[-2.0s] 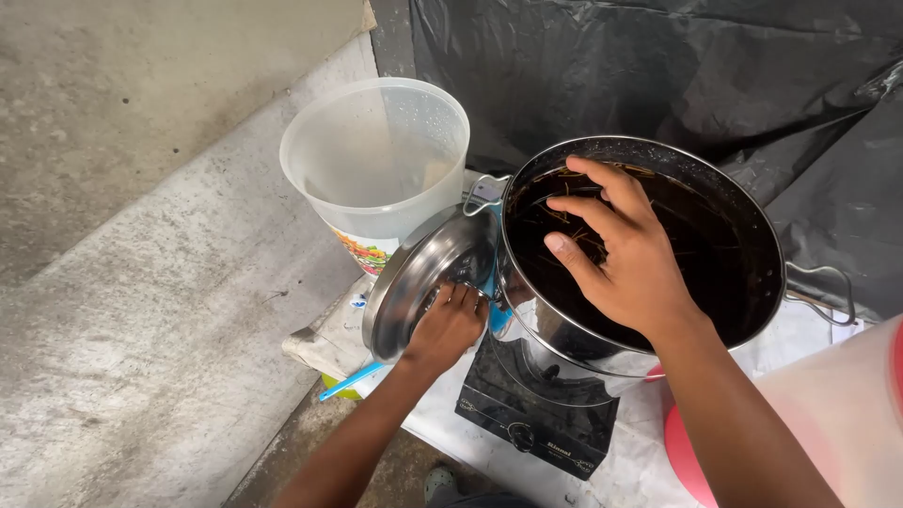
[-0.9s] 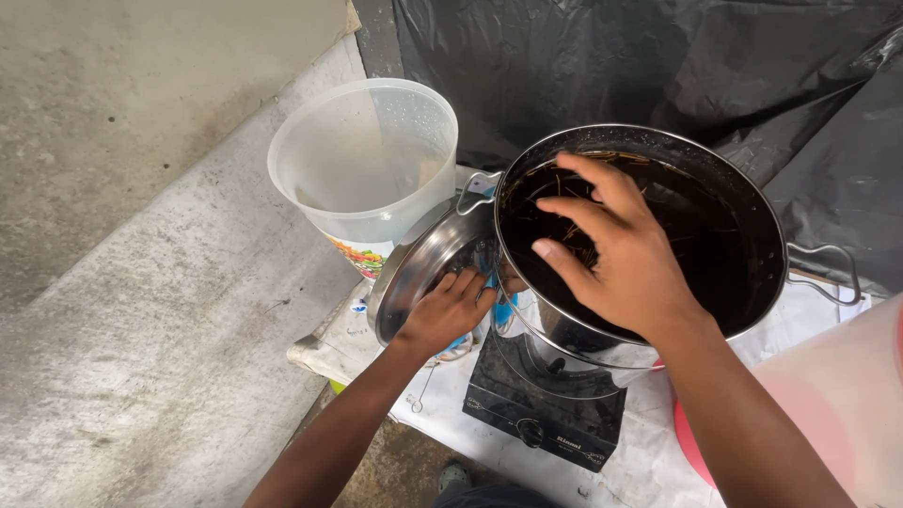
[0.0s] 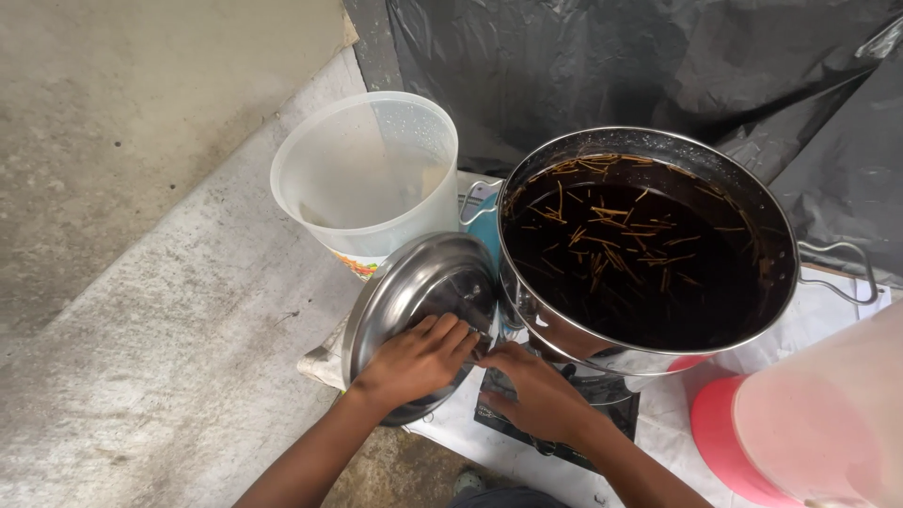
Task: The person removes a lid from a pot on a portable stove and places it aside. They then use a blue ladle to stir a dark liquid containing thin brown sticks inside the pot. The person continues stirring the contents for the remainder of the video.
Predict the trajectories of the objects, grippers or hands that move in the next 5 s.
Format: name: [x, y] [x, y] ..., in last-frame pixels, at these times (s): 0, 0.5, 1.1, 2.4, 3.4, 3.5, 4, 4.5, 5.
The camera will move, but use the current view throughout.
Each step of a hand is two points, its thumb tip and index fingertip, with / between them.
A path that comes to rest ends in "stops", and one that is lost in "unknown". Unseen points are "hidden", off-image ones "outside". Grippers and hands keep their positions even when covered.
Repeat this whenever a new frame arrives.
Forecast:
steel pot lid: [420, 322] [398, 398] [395, 423] [393, 110] [446, 38] [455, 32] outside [516, 77] [505, 149]
left hand: [462, 341]/[464, 340] [398, 410]/[402, 366] [354, 446]/[348, 396] [367, 54]/[369, 17] outside outside outside [410, 70]/[418, 41] [406, 107]/[417, 93]
right hand: [482, 395]/[478, 366] [489, 410]/[470, 381] [511, 419]/[488, 380] [483, 145]/[489, 72] [488, 1]/outside outside outside [508, 92]/[505, 84] [498, 142]/[494, 134]

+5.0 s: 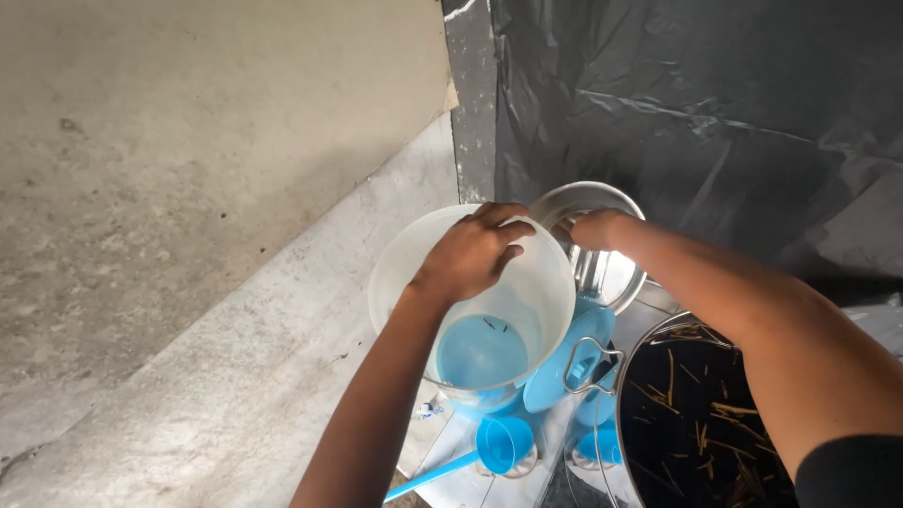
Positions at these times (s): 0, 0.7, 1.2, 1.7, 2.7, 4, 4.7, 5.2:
steel pot lid: [595, 251] [604, 285] [576, 299] stops
blue plastic ladle: [473, 457] [473, 457] [473, 457] [473, 457] [467, 466] [517, 472] [519, 495] [618, 456]
left hand: [520, 250]/[534, 235] [496, 255]/[519, 245] [528, 294]/[539, 275] outside [438, 491]/[444, 467] outside outside outside
right hand: [589, 244]/[585, 234] [605, 274]/[591, 261] [574, 260]/[572, 259] outside/[567, 464] outside outside outside outside

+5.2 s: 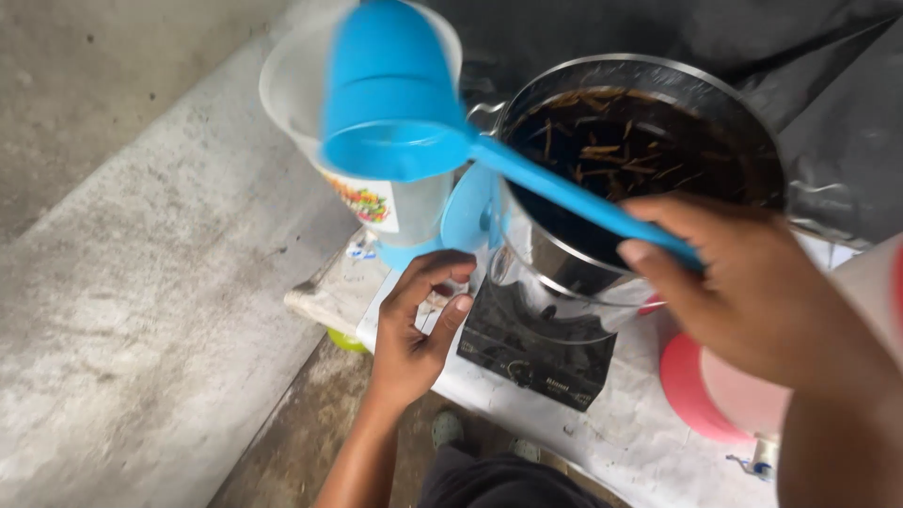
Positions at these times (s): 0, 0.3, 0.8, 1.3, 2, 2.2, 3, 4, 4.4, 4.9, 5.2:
blue plastic ladle: [477, 147] [655, 106] [662, 114] [649, 131] [683, 166] [684, 197] [603, 144] [657, 197] [628, 162] [683, 160] [688, 206]
left hand: [466, 296]/[473, 269] [513, 262]/[518, 236] [524, 188]/[508, 175] [513, 188]/[487, 157] [511, 184]/[483, 167] [512, 182]/[487, 164] [512, 186]/[488, 173] stops
right hand: [634, 256]/[618, 218] [845, 174]/[789, 135] [773, 106]/[784, 133] [768, 100]/[757, 128] [742, 122]/[742, 146] [723, 153]/[715, 180] [630, 132]/[655, 129] [699, 178]/[727, 185] [669, 153]/[690, 160] [702, 150]/[733, 158] [699, 201]/[726, 196]

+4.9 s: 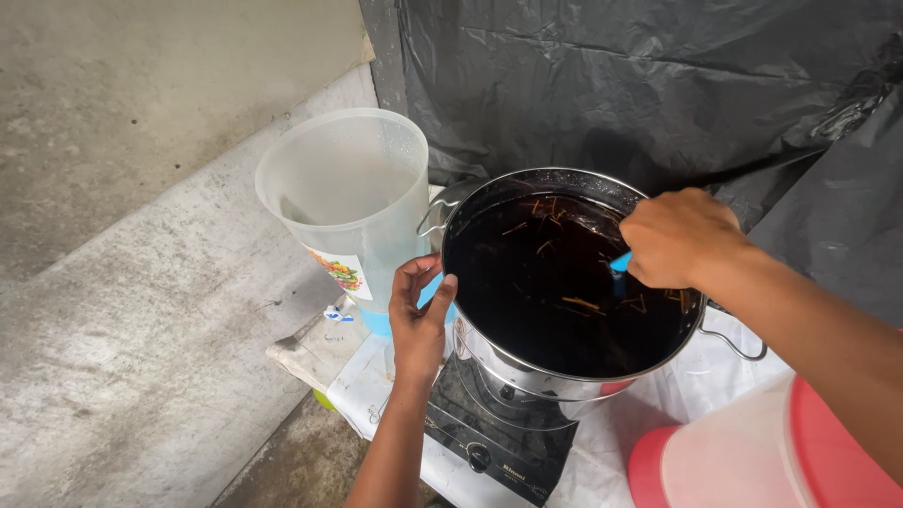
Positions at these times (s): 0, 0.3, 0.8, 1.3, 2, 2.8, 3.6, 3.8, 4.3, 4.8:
blue plastic ladle: [621, 264] [622, 308] [560, 288] [600, 256] [586, 318] [610, 257] [561, 308] [560, 267] [617, 277] [567, 320]
right hand: [635, 258]/[662, 268] [628, 304]/[654, 303] [579, 291]/[600, 289] [624, 254]/[654, 262] [597, 316]/[621, 314] [632, 241]/[655, 265] [574, 306]/[592, 305] [577, 271]/[599, 277] [629, 270]/[647, 279] [577, 316]/[602, 313]

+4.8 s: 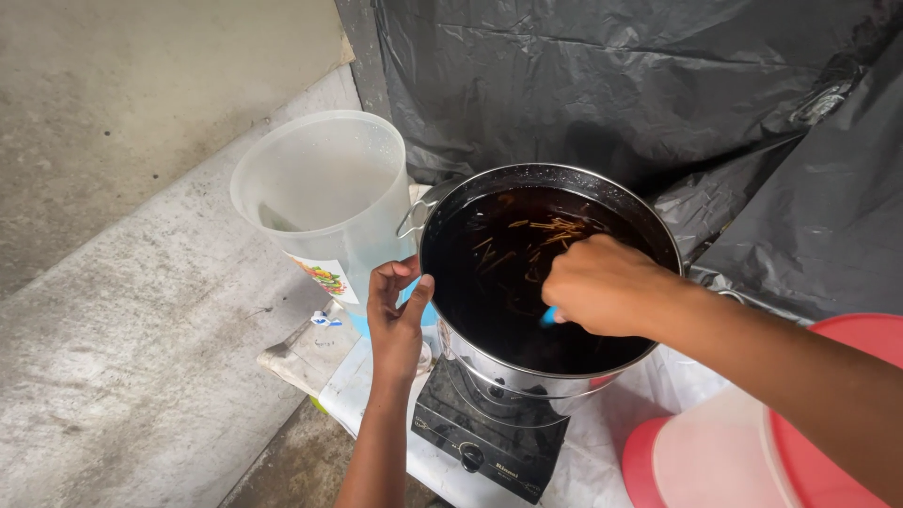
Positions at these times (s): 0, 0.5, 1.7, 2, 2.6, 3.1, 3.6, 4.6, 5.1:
blue plastic ladle: [549, 316] [537, 259] [520, 285] [545, 242] [572, 263] [546, 240] [569, 236] [565, 249] [568, 278]
left hand: [427, 275]/[409, 277] [428, 277]/[409, 278] [426, 275]/[417, 261] [427, 276]/[419, 259] [343, 236]/[335, 213] [326, 235]/[331, 217] [369, 231]/[398, 210] [391, 212]/[406, 237] [394, 212]/[405, 235]
right hand: [559, 312]/[584, 308] [553, 263]/[583, 262] [540, 279]/[548, 271] [575, 221]/[578, 221] [589, 239]/[611, 255] [583, 218]/[607, 229] [598, 213]/[623, 231] [593, 233]/[625, 242] [578, 278]/[596, 263]

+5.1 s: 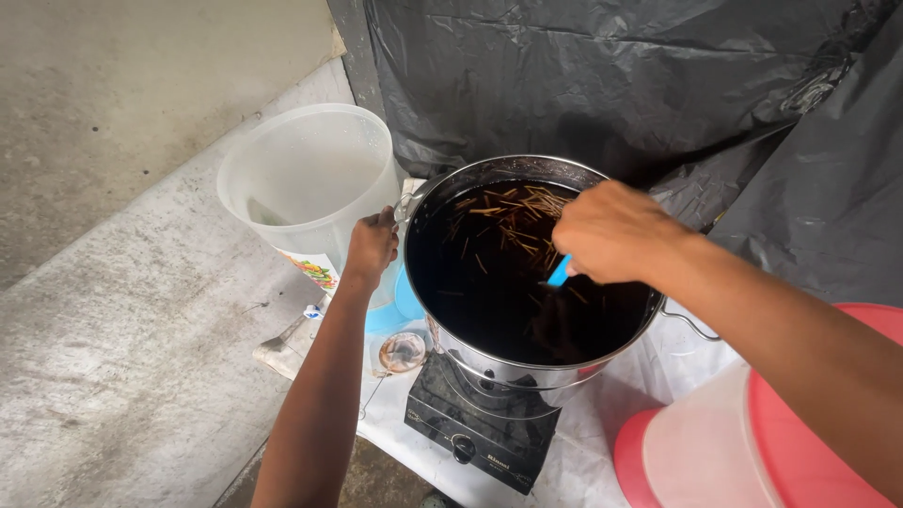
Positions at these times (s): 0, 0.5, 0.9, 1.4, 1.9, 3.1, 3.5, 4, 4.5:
blue plastic ladle: [560, 272] [509, 257] [548, 236] [557, 272] [530, 240] [520, 263] [543, 237] [571, 279] [553, 288]
right hand: [570, 272]/[588, 257] [540, 245]/[556, 242] [584, 217]/[600, 232] [576, 241]/[597, 259] [567, 224]/[584, 235] [547, 241]/[561, 251] [580, 222]/[601, 237] [583, 263]/[603, 263] [576, 266]/[592, 274]

